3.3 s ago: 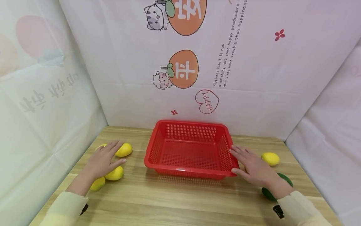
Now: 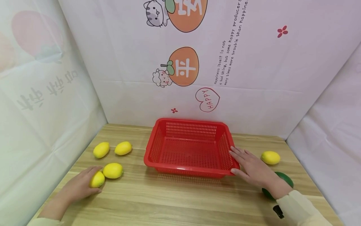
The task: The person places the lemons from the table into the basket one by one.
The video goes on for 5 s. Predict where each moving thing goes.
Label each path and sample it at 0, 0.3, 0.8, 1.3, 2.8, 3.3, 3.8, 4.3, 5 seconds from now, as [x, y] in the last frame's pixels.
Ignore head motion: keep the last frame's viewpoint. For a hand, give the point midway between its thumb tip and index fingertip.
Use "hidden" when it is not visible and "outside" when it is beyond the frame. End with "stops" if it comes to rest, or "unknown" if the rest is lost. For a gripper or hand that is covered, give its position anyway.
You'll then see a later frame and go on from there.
yellow lemon: [97, 180] [97, 179] [96, 179] [94, 177] [105, 163] [115, 160] [125, 155] [134, 152] [145, 150]
left hand: [106, 179] [104, 179] [103, 178] [100, 176] [112, 160] [122, 157] [132, 153] [141, 150] [154, 149]

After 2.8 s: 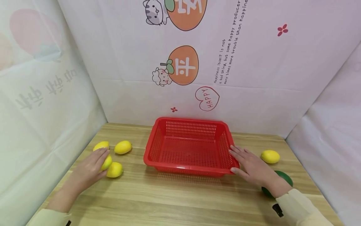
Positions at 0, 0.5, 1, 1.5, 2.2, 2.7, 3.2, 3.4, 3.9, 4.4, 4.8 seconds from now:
yellow lemon: [105, 163] [115, 159] [125, 155] [134, 151] [144, 149] [154, 147] [161, 146] [163, 146] [168, 146] [171, 145] [171, 147]
left hand: [111, 159] [121, 156] [132, 152] [141, 149] [153, 148] [162, 146] [169, 146] [170, 145] [176, 146] [179, 146] [178, 147]

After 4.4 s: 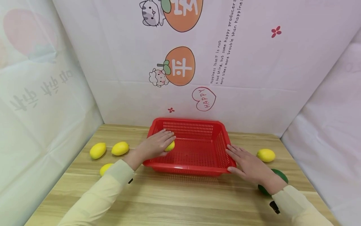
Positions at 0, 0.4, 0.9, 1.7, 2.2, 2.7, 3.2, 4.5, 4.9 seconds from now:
yellow lemon: [169, 145] [169, 147] [169, 148] [173, 151] stops
left hand: [176, 146] [176, 147] [175, 150] [175, 150] [175, 149] [175, 148] [173, 145] [151, 139] [142, 143]

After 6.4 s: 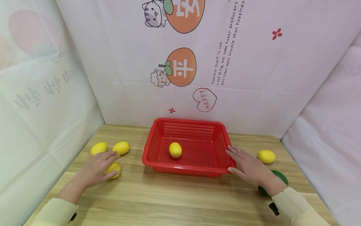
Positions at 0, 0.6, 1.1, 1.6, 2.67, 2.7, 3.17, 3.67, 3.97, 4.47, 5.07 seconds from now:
yellow lemon: [112, 170] [112, 170] [113, 171] [115, 171] [115, 169] [115, 169] [117, 163] [122, 158] [125, 154] [133, 147] [145, 144]
left hand: [122, 164] [122, 170] [122, 171] [123, 170] [123, 169] [123, 169] [124, 163] [130, 157] [133, 153] [140, 146] [152, 145]

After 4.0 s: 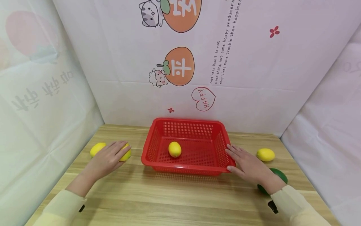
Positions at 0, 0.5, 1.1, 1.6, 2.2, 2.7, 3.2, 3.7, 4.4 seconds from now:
yellow lemon: [124, 154] [131, 147] [143, 144] [152, 142] [162, 142] [167, 145] [168, 146] [169, 148] [166, 153]
left hand: [132, 153] [138, 146] [151, 145] [160, 143] [169, 143] [174, 147] unknown

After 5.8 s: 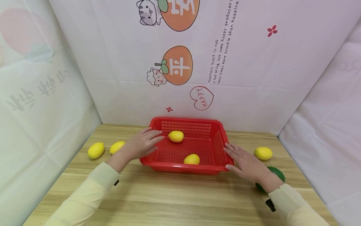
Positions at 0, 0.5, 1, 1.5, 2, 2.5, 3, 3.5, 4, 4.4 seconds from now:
left hand: [164, 144] [155, 140] [144, 139] [137, 140] [133, 142] [133, 143] [130, 145] [129, 146] stops

